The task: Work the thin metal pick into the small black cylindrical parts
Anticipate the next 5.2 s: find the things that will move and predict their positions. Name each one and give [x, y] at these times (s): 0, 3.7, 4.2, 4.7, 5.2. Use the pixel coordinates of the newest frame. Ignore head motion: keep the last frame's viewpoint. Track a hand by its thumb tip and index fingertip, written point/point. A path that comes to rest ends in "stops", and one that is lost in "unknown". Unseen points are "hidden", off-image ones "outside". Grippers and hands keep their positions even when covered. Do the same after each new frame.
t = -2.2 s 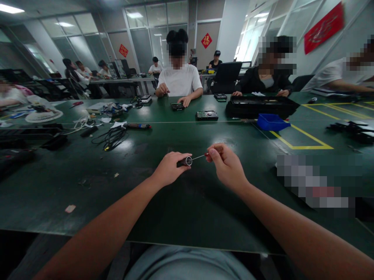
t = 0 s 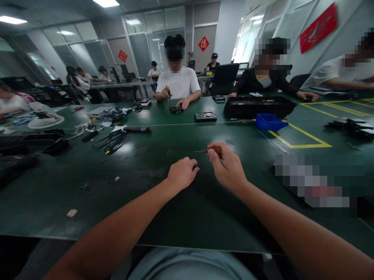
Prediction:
thin metal pick with red handle: [205, 151] [200, 156] [200, 159] [203, 159] [204, 157]
black cylinder with silver rim: hidden hidden [110, 140] [190, 163] [186, 164]
right hand: [210, 151]/[207, 148] [204, 155]/[202, 153] [204, 156]/[202, 155] [204, 156]/[205, 161] [211, 153]/[208, 152]

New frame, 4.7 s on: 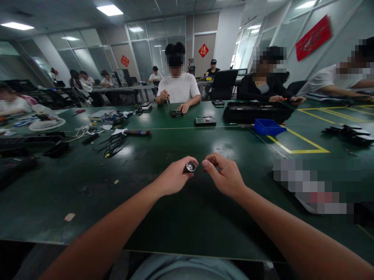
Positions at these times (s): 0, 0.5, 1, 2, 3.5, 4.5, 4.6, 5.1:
left hand: [193, 174]/[199, 166] [189, 173]/[193, 166] [190, 172]/[192, 162] stops
right hand: [203, 161]/[204, 165] [210, 158]/[207, 157] [206, 159]/[204, 158] [204, 164]/[201, 166] [207, 158]/[203, 161] [211, 151]/[208, 156] [211, 152]/[208, 156] [206, 159]/[203, 160]

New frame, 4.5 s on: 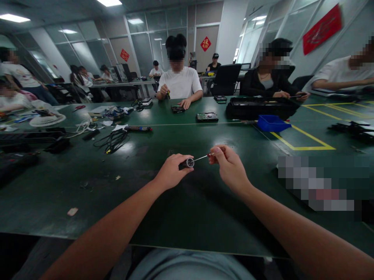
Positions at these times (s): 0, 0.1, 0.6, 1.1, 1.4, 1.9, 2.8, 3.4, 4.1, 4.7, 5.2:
right hand: [214, 147]/[210, 152] [214, 148]/[210, 152] [209, 155]/[205, 156] [208, 156]/[203, 154] [207, 157]/[203, 150] [209, 157]/[203, 150] [215, 145]/[213, 153] [213, 150]/[211, 154] [209, 154]/[208, 156] stops

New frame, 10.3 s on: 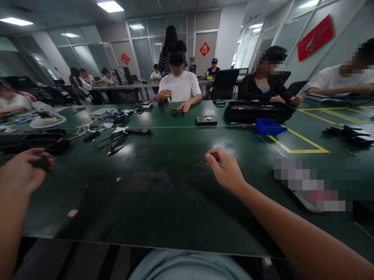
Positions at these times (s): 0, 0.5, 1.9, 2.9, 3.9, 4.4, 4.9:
black cylinder with silver rim: hidden [158, 159] [188, 165] stops
right hand: [207, 155]/[206, 158] [206, 156]/[206, 158] [208, 160]/[206, 157] [210, 160]/[205, 156] [210, 152]/[207, 154] [213, 149]/[211, 153] [207, 153]/[210, 161]

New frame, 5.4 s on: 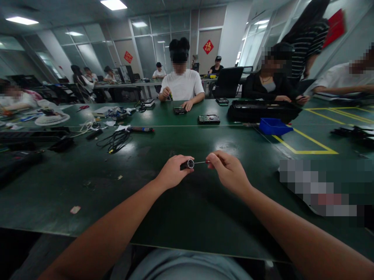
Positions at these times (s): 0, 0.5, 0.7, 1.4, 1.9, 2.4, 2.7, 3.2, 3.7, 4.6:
right hand: [210, 157]/[207, 161] [211, 154]/[205, 158] [210, 157]/[205, 154] [209, 159]/[205, 154] [209, 158]/[206, 154] [207, 157]/[207, 160] [209, 156]/[207, 157] [212, 154]/[210, 154] [218, 148]/[216, 154] [209, 156]/[207, 160]

